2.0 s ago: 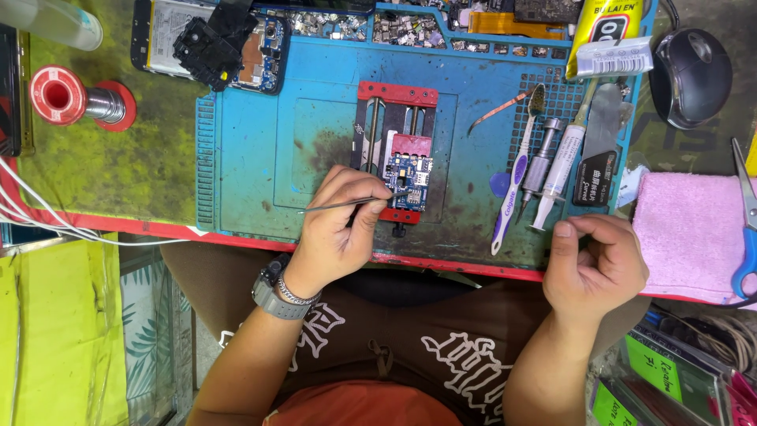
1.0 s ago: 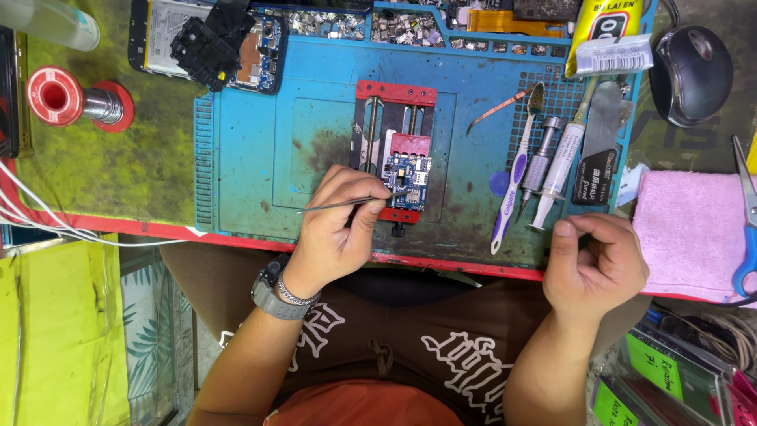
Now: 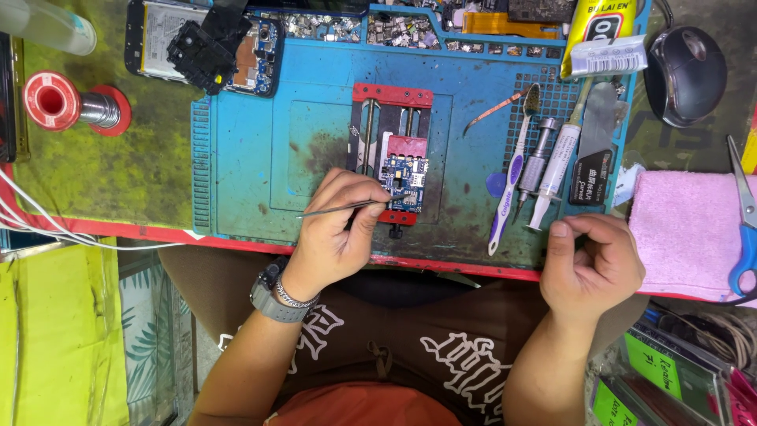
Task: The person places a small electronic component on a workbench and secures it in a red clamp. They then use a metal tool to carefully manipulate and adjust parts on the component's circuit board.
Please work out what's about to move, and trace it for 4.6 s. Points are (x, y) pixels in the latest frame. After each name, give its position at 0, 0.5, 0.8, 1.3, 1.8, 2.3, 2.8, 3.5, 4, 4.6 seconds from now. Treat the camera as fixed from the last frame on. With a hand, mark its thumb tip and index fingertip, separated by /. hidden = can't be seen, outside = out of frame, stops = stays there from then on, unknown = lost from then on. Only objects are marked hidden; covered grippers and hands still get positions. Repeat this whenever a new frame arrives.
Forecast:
metal tweezers: (348, 207) (347, 207) (347, 203) (334, 207) (340, 206) (332, 211) (334, 213) (328, 207) (347, 222) (346, 216)
left hand: (377, 204)/(385, 198) (367, 203)/(380, 198) (363, 200)/(377, 198) (355, 202)/(371, 198) (353, 207)/(367, 203) (344, 209)/(358, 201) (349, 212)/(362, 206) (352, 200)/(365, 192) (375, 207)/(383, 206) (375, 201)/(380, 203)

